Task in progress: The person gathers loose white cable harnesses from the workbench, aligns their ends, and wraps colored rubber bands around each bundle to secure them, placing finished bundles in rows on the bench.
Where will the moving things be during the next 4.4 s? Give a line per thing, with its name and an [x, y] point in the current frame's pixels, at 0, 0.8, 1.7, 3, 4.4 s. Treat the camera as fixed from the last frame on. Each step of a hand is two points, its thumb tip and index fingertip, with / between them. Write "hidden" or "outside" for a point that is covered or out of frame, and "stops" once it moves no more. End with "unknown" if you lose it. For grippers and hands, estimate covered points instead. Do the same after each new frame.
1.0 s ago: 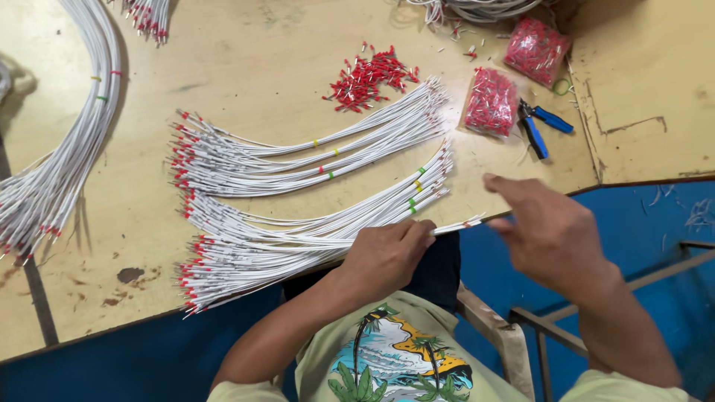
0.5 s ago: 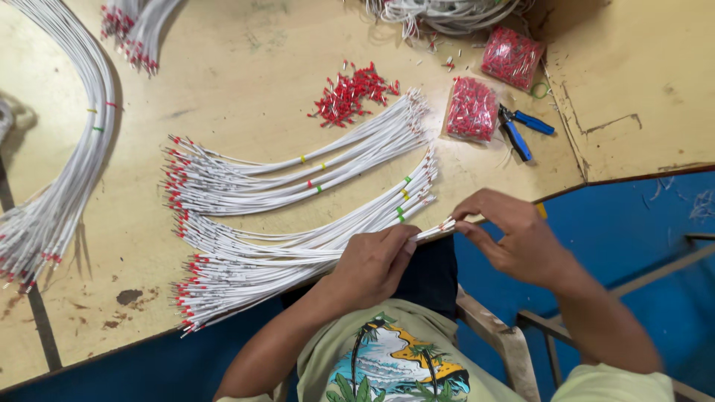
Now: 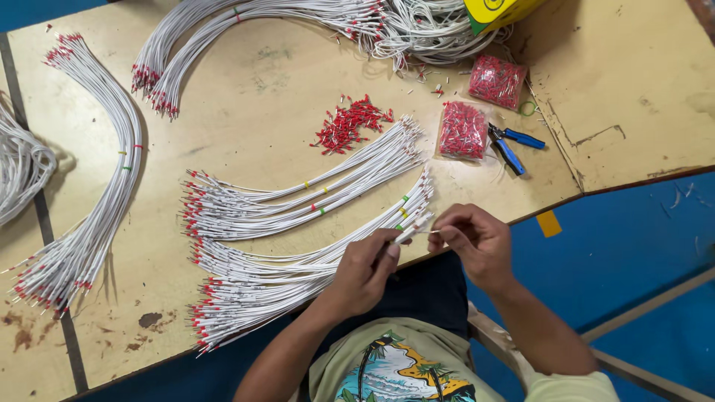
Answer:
white cable bundle with red terminals: [318, 269] [312, 278] [314, 273] [327, 293] [310, 218]
left hand: [396, 247]/[404, 239] [384, 260]/[393, 264] [397, 252]/[403, 252] [398, 319]/[391, 308] [271, 252]/[263, 231]
right hand: [446, 229]/[442, 224] [399, 243]/[395, 242] [411, 237]/[411, 218] [481, 303]/[470, 290] [440, 165]/[436, 159]

